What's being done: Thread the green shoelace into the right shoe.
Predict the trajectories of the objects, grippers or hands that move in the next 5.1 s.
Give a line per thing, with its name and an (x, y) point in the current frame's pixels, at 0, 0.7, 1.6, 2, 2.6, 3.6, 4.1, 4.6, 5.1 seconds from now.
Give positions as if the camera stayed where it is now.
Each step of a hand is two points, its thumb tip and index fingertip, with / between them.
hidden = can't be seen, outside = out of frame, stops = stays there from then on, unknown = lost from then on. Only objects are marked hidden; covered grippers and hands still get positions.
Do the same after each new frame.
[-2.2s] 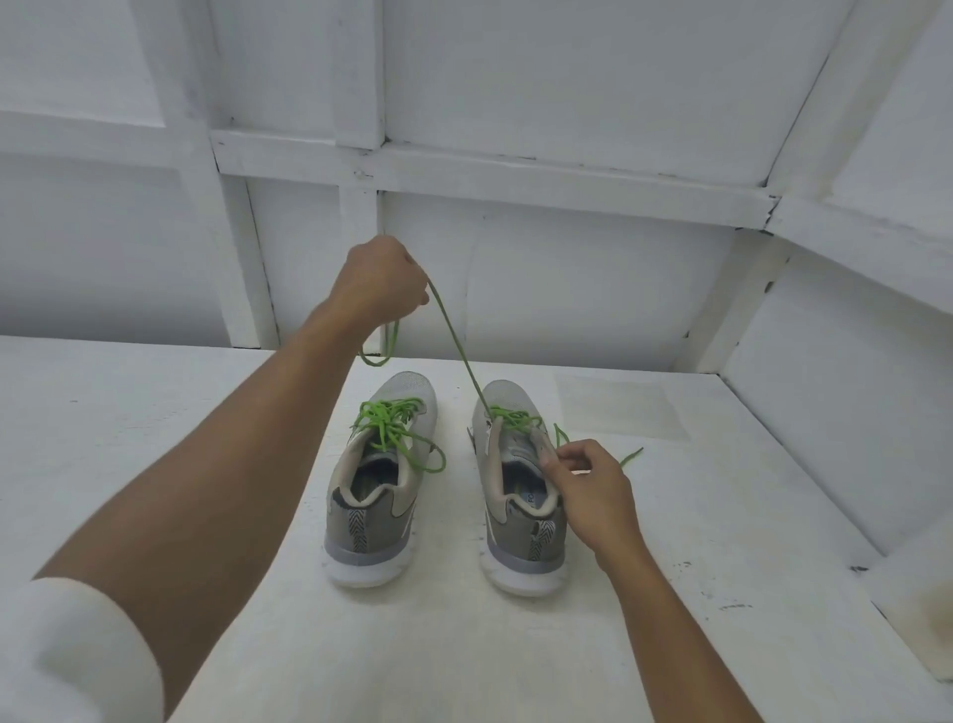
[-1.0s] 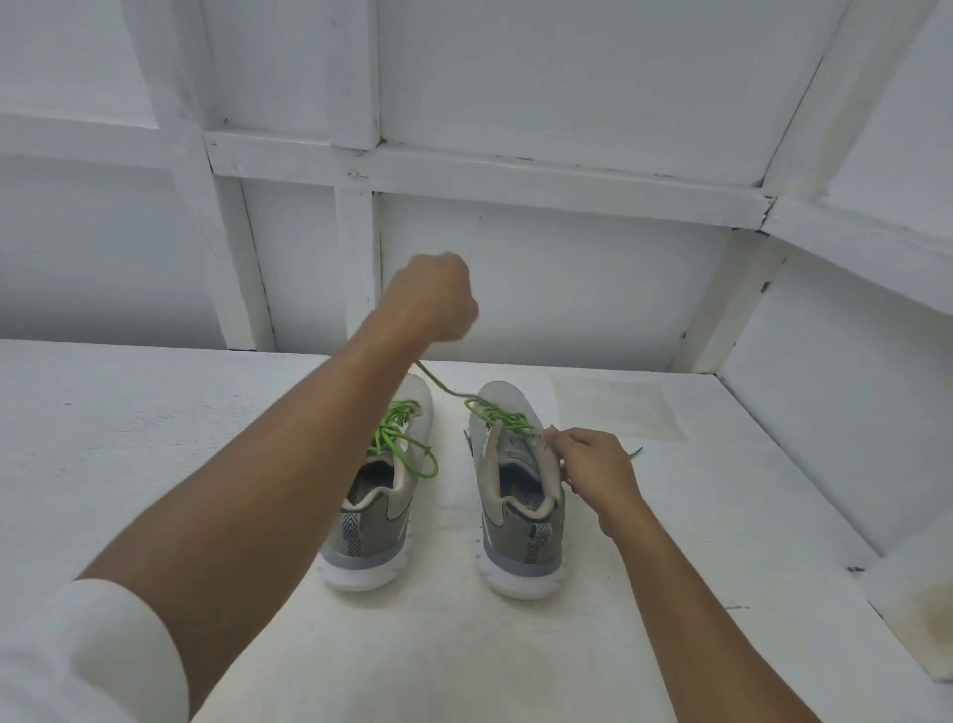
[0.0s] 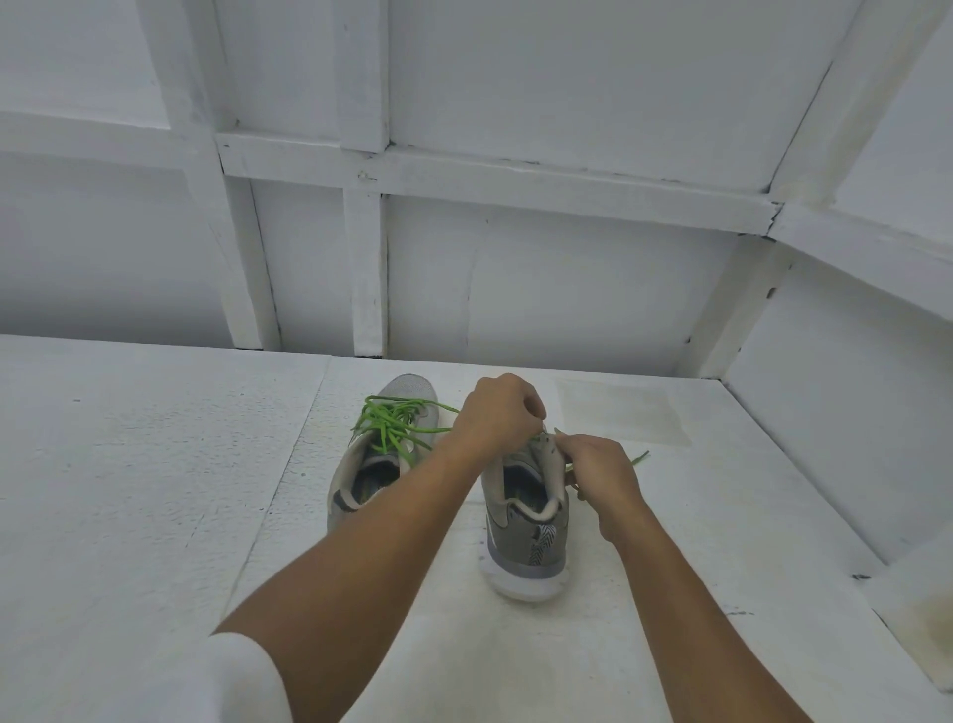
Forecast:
green shoelace: (444, 410) (448, 411) (545, 435) (547, 432) (559, 431) (592, 471) (548, 427) (570, 432) (577, 449)
left hand: (524, 420)/(542, 419) (529, 424)/(543, 425) (520, 434)/(536, 423) (502, 442)/(492, 442) (499, 438)/(491, 428) (550, 429)/(557, 424) (576, 343)/(578, 323) (604, 402)/(616, 393) (540, 422)/(550, 418)
right hand: (562, 435)/(553, 459) (563, 436)/(548, 456) (561, 438)/(552, 442) (684, 335)/(696, 333) (632, 370)/(626, 370) (623, 406)/(616, 407) (583, 402)/(581, 380) (631, 309)/(611, 304) (597, 287)/(583, 295)

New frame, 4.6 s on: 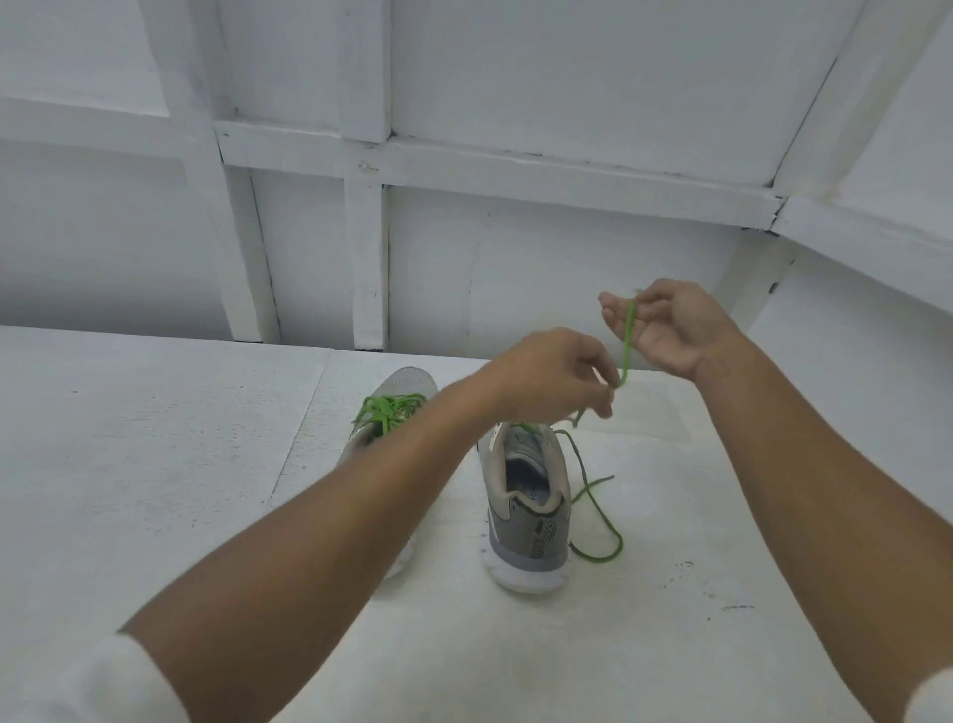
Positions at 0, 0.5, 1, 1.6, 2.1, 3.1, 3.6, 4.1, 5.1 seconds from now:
green shoelace: (573, 425) (579, 443) (516, 417) (504, 413) (501, 411) (500, 409) (497, 408) (499, 411) (515, 416)
left hand: (609, 394)/(620, 386) (543, 414)/(553, 411) (505, 423)/(497, 425) (481, 432)/(492, 426) (481, 432)/(498, 436) (493, 421)/(505, 425) (491, 428)/(506, 424) (486, 420)/(497, 429) (453, 386)/(453, 392)
right hand: (635, 302)/(614, 297) (601, 280)/(587, 287) (517, 393)/(514, 402) (506, 420)/(501, 428) (503, 421)/(502, 432) (508, 417)/(504, 430) (512, 419)/(508, 420) (517, 425)/(508, 399) (547, 439)/(559, 455)

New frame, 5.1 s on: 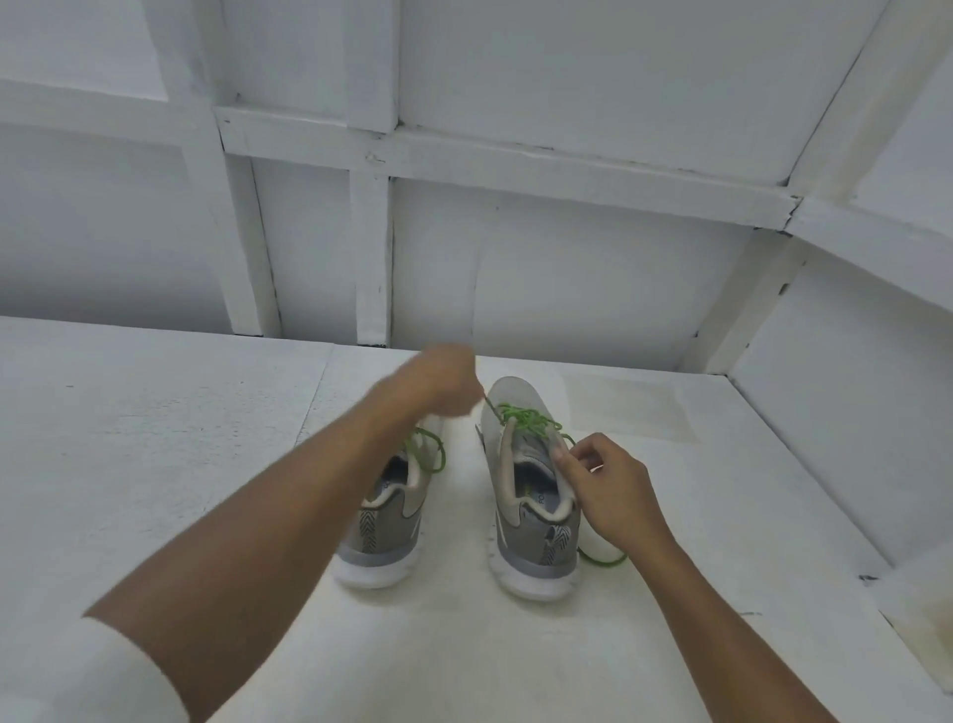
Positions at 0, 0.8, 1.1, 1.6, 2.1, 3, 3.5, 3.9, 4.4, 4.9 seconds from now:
green shoelace: (524, 419) (553, 432) (591, 491) (591, 493) (593, 494) (556, 445) (546, 430) (552, 435) (547, 433) (591, 438)
left hand: (461, 388)/(461, 393) (533, 400)/(539, 388) (554, 428)/(560, 432) (547, 427)/(562, 423) (561, 433)/(567, 426) (540, 453)/(563, 421) (543, 438)/(540, 435) (527, 456)/(519, 404) (527, 457)/(504, 403) (570, 422)/(583, 399)
right hand: (557, 443)/(569, 459) (575, 436)/(562, 458) (579, 439)/(567, 453) (579, 442)/(565, 451) (580, 442)/(563, 454) (578, 444)/(567, 453) (573, 444)/(564, 451) (647, 404)/(645, 406) (603, 428)/(593, 440) (680, 404)/(683, 421)

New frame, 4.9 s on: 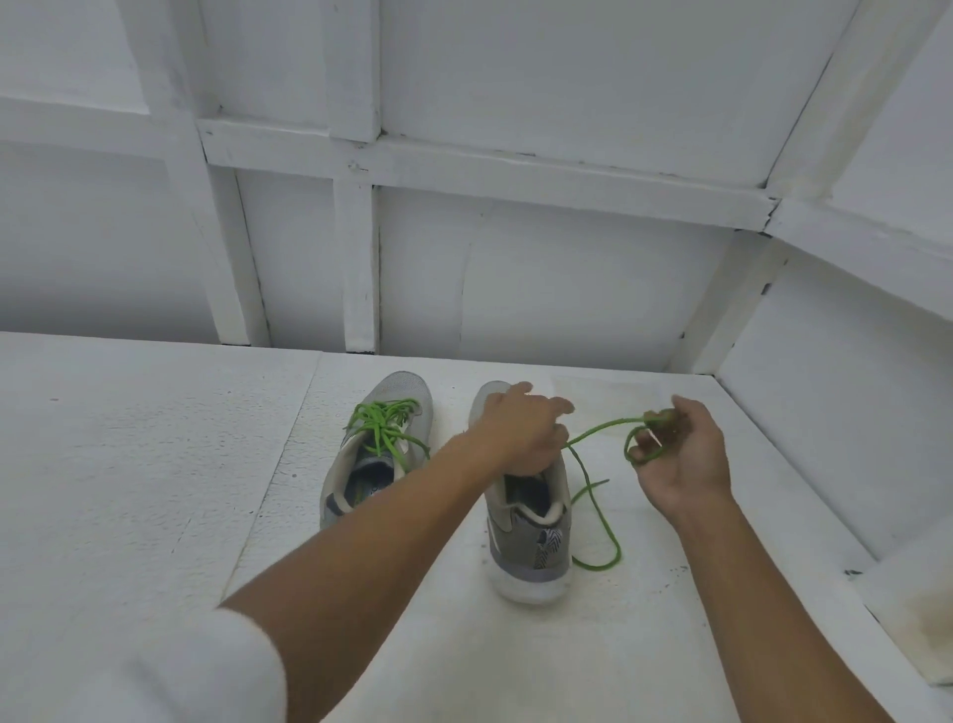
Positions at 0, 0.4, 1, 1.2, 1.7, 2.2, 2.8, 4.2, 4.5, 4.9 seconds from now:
green shoelace: (576, 440) (577, 452) (547, 431) (574, 444) (570, 457) (504, 422) (497, 421) (510, 433) stops
left hand: (555, 424)/(568, 401) (572, 403)/(567, 381) (577, 368)/(586, 346) (571, 415)/(578, 391) (545, 451)/(546, 431) (499, 439)/(489, 441) (477, 451)/(492, 448) (387, 344)/(403, 349) (432, 348)/(447, 336) (445, 394)/(444, 416)
right hand: (662, 404)/(665, 421) (582, 464)/(586, 453) (600, 348)/(604, 385) (617, 378)/(609, 374) (643, 309)/(628, 308) (516, 425)/(510, 433) (503, 442)/(502, 445) (532, 459)/(556, 418) (585, 449)/(571, 452) (570, 468)/(569, 480)

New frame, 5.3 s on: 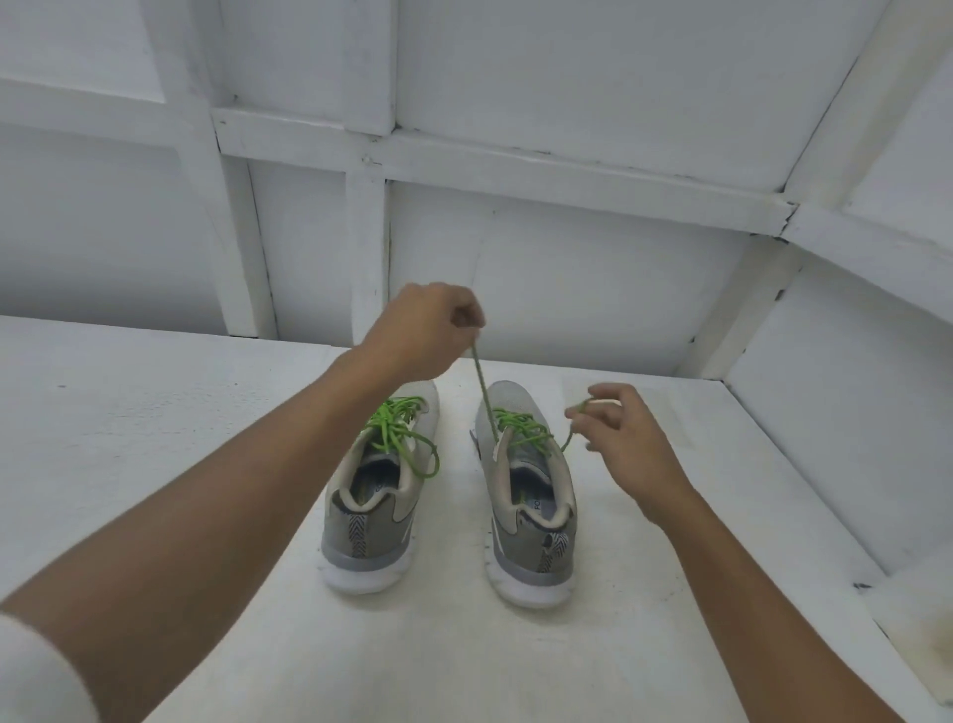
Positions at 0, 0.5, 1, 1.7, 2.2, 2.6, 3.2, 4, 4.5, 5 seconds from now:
left hand: (473, 324)/(480, 326) (539, 358)/(542, 352) (530, 399)/(528, 398) (529, 401)/(522, 405) (470, 418)/(457, 425) (513, 396)/(469, 433) (481, 418)/(481, 426) (482, 406)/(474, 415) (529, 410)/(528, 399) (526, 424)/(522, 421)
right hand: (572, 414)/(584, 394) (545, 380)/(540, 398) (545, 397)/(531, 409) (580, 370)/(562, 378) (625, 441)/(623, 484) (642, 474)/(631, 453) (581, 445)/(569, 453) (552, 403)/(535, 404) (545, 397)/(526, 424) (537, 399)/(551, 402)

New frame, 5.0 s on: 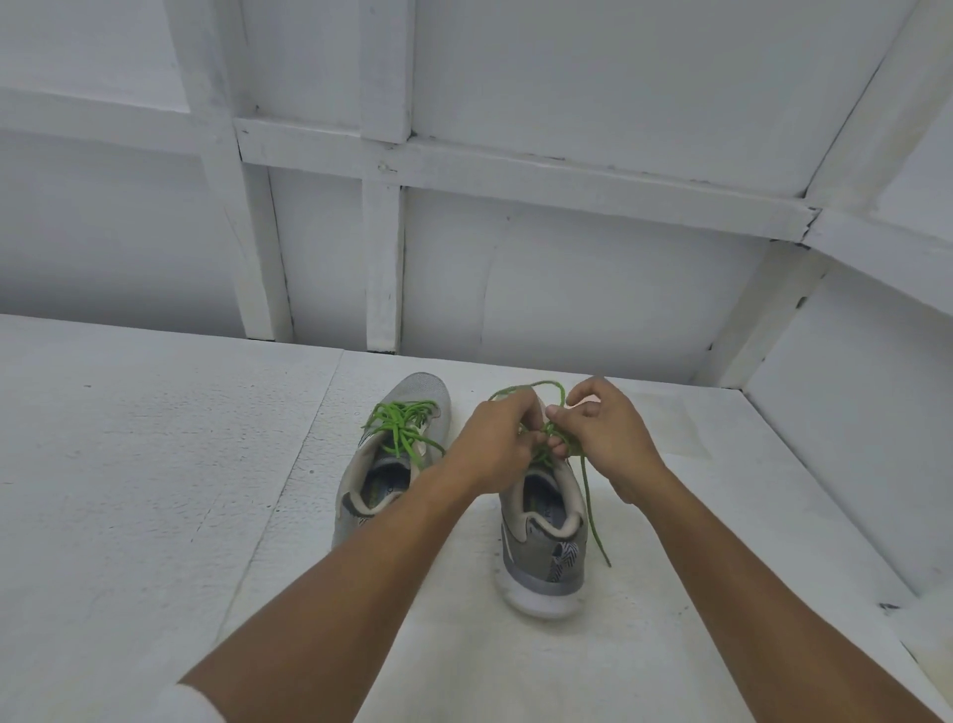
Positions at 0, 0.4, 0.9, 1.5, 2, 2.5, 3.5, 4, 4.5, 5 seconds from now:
grey sneaker: (541, 502) (541, 502) (541, 502) (541, 502) (541, 502) (541, 502) (493, 468) (472, 461) outside outside
grey sneaker: (386, 476) (386, 476) (386, 476) (386, 476) (386, 476) (386, 476) (381, 462) (356, 473) hidden hidden
green shoelace: (548, 438) (548, 441) (553, 440) (542, 439) (537, 437) (534, 437) (497, 424) (472, 418) outside outside
left hand: (538, 431)/(534, 427) (535, 431)/(535, 429) (541, 428)/(537, 426) (507, 414)/(512, 412) (473, 410)/(482, 414) (487, 411)/(483, 407) (428, 525)/(405, 508) (418, 525)/(405, 515) outside outside
right hand: (549, 406)/(564, 409) (557, 451)/(546, 442) (553, 438)/(547, 416) (578, 459)/(575, 460) (582, 484)/(587, 499) (585, 487)/(584, 494) (458, 516)/(481, 492) (436, 517)/(447, 494) outside outside

